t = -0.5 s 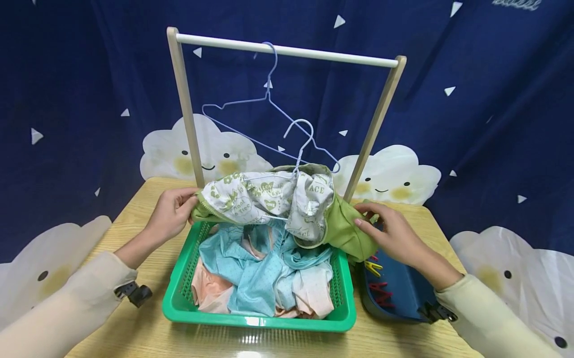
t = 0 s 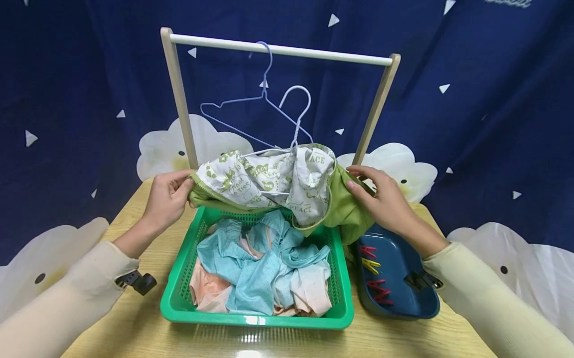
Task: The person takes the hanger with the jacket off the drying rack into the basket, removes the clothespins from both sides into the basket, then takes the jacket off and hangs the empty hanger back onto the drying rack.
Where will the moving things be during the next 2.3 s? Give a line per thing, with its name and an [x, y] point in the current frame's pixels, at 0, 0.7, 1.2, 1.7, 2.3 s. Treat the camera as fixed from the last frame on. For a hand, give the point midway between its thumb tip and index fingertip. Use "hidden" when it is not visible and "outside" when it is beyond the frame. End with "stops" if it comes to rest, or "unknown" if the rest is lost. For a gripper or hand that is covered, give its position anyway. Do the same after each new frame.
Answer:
white wire hanger: [294, 148] [299, 139] [299, 138] [293, 133] hidden
left hand: [202, 177] [206, 165] [206, 164] [201, 163] unknown
right hand: [349, 177] [329, 157] [336, 154] [348, 153] unknown

